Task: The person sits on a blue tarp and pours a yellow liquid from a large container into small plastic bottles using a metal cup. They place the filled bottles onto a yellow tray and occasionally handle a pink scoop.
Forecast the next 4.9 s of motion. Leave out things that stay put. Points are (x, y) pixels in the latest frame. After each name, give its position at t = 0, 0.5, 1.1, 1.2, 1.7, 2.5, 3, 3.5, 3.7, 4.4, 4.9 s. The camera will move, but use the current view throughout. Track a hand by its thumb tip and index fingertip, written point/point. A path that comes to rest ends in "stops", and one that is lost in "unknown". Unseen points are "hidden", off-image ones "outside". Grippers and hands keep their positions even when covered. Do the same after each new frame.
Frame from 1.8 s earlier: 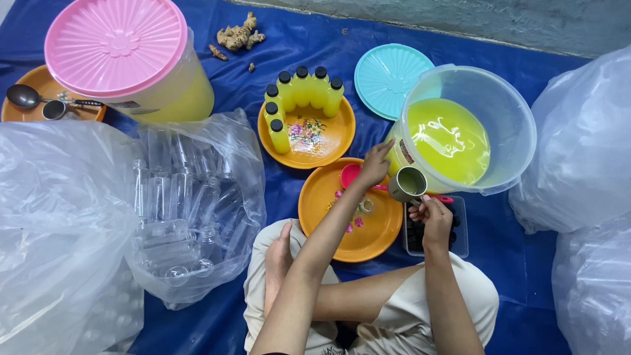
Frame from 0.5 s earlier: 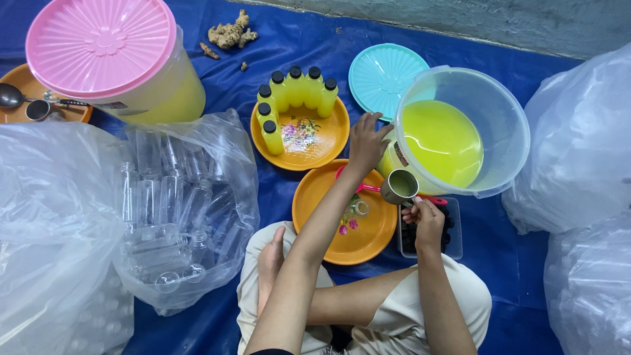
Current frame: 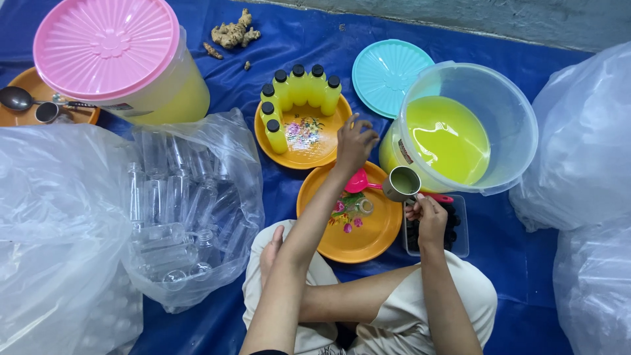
metal cup with handle: (401, 183) (400, 182) (393, 184) (394, 183) (396, 184) (397, 181) (400, 182) (400, 184) (398, 181) (388, 182) (382, 183)
left hand: (379, 139)/(376, 138) (272, 175)/(270, 176) (288, 191)/(288, 182) (286, 183)/(287, 186) (269, 236)/(269, 236) (265, 160)/(291, 160) (273, 186)/(259, 189) (276, 206)/(264, 200) (313, 213)/(304, 196) (360, 210)/(355, 191) (356, 208)/(350, 186)
right hand: (420, 195)/(415, 210) (416, 194)/(412, 208) (411, 194)/(408, 207) (411, 194)/(408, 207) (413, 194)/(409, 208) (413, 192)/(410, 206) (417, 192)/(412, 205) (417, 194)/(412, 206) (411, 193)/(406, 204) (391, 199)/(388, 203) (385, 199)/(383, 203)

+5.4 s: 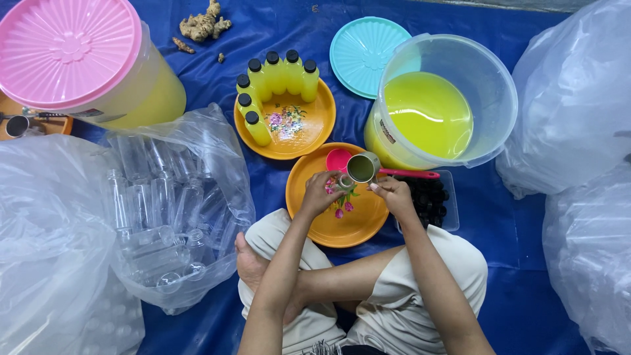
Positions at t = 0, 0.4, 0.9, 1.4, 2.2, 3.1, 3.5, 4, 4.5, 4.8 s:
metal cup with handle: (363, 167) (361, 166) (359, 167) (358, 166) (361, 166) (352, 177) (355, 169) (356, 167) (422, 112) (439, 114)
right hand: (368, 184)/(368, 185) (367, 184)/(368, 186) (366, 185)/(368, 187) (367, 183)/(368, 185) (371, 183)/(371, 183) (364, 189)/(366, 191) (363, 186)/(366, 186) (375, 177)/(372, 188) (432, 138)/(425, 143) (444, 122)/(445, 125)

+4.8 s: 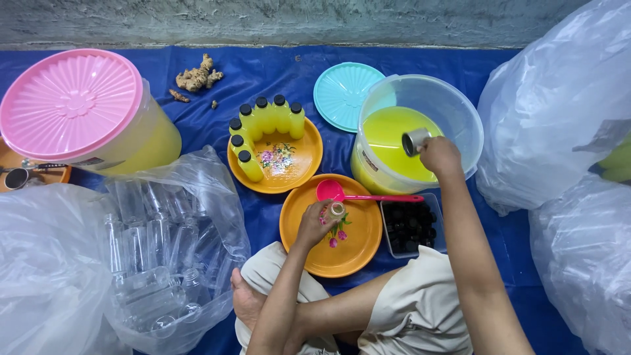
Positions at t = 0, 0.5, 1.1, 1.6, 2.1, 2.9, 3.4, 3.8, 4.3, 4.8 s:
metal cup with handle: (416, 142) (412, 154) (402, 134) (400, 145) (406, 143) (395, 144) (376, 169) (354, 196) stops
right hand: (422, 148)/(423, 151) (425, 148)/(425, 157) (427, 142)/(422, 154) (422, 157)/(414, 170) (426, 154)/(418, 166) (414, 157)/(406, 169) (397, 182)/(391, 194) (361, 212)/(359, 217) (354, 213)/(356, 214) (356, 214)/(355, 214)

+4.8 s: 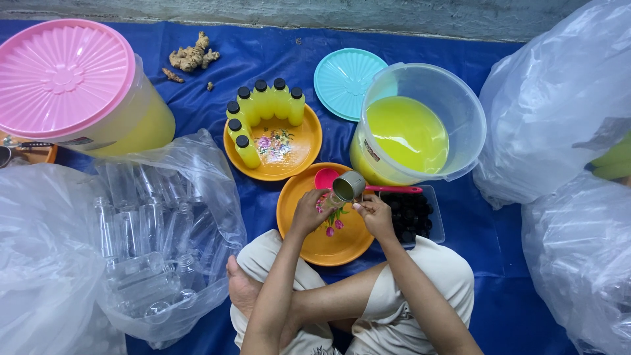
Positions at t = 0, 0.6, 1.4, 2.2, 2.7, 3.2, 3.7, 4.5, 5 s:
metal cup with handle: (348, 185) (347, 185) (341, 190) (339, 191) (340, 187) (411, 117) (382, 136) (399, 142) (363, 173)
left hand: (335, 209)/(331, 190) (334, 209)/(330, 190) (335, 209)/(328, 191) (335, 209)/(328, 192) (335, 209)/(329, 191) (336, 208)/(329, 190) (329, 205)/(321, 187) (314, 207)/(309, 197) (318, 215)/(311, 202)
right hand: (354, 203)/(353, 204) (354, 202)/(355, 203) (351, 204)/(353, 207) (350, 204)/(351, 209) (356, 198)/(355, 212) (416, 127)/(419, 137) (393, 134)/(392, 141) (419, 155)/(411, 166) (375, 188)/(367, 199)

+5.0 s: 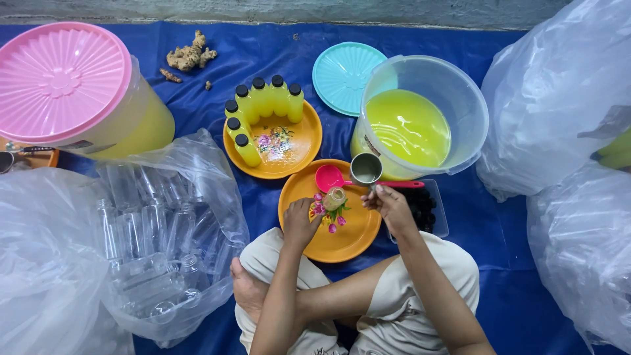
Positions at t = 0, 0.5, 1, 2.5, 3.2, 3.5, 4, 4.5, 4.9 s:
metal cup with handle: (366, 170) (357, 178) (354, 178) (354, 180) (350, 182) (349, 183) (343, 189) stops
left hand: (321, 212)/(314, 200) (272, 190)/(307, 182) (300, 187)/(298, 183) (328, 201)/(327, 194) stops
right hand: (378, 185)/(370, 196) (366, 191)/(360, 203) (364, 192)/(357, 203) (359, 198)/(356, 202) (357, 198)/(355, 202) (357, 198)/(356, 203) (352, 202)/(353, 205) stops

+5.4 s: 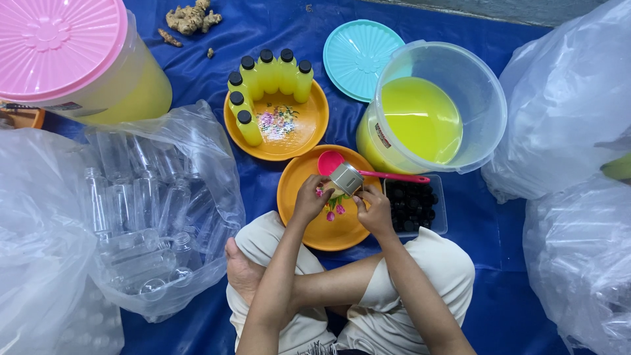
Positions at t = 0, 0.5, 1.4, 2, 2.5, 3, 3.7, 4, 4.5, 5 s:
metal cup with handle: (346, 178) (346, 178) (414, 127) (414, 139) (424, 119) (378, 166) (355, 174) stops
right hand: (354, 195)/(354, 198) (353, 194)/(353, 197) (425, 150)/(416, 165) (432, 138)/(429, 142) (454, 124)/(444, 140) (398, 180)/(391, 190) (361, 191)/(357, 197) stops

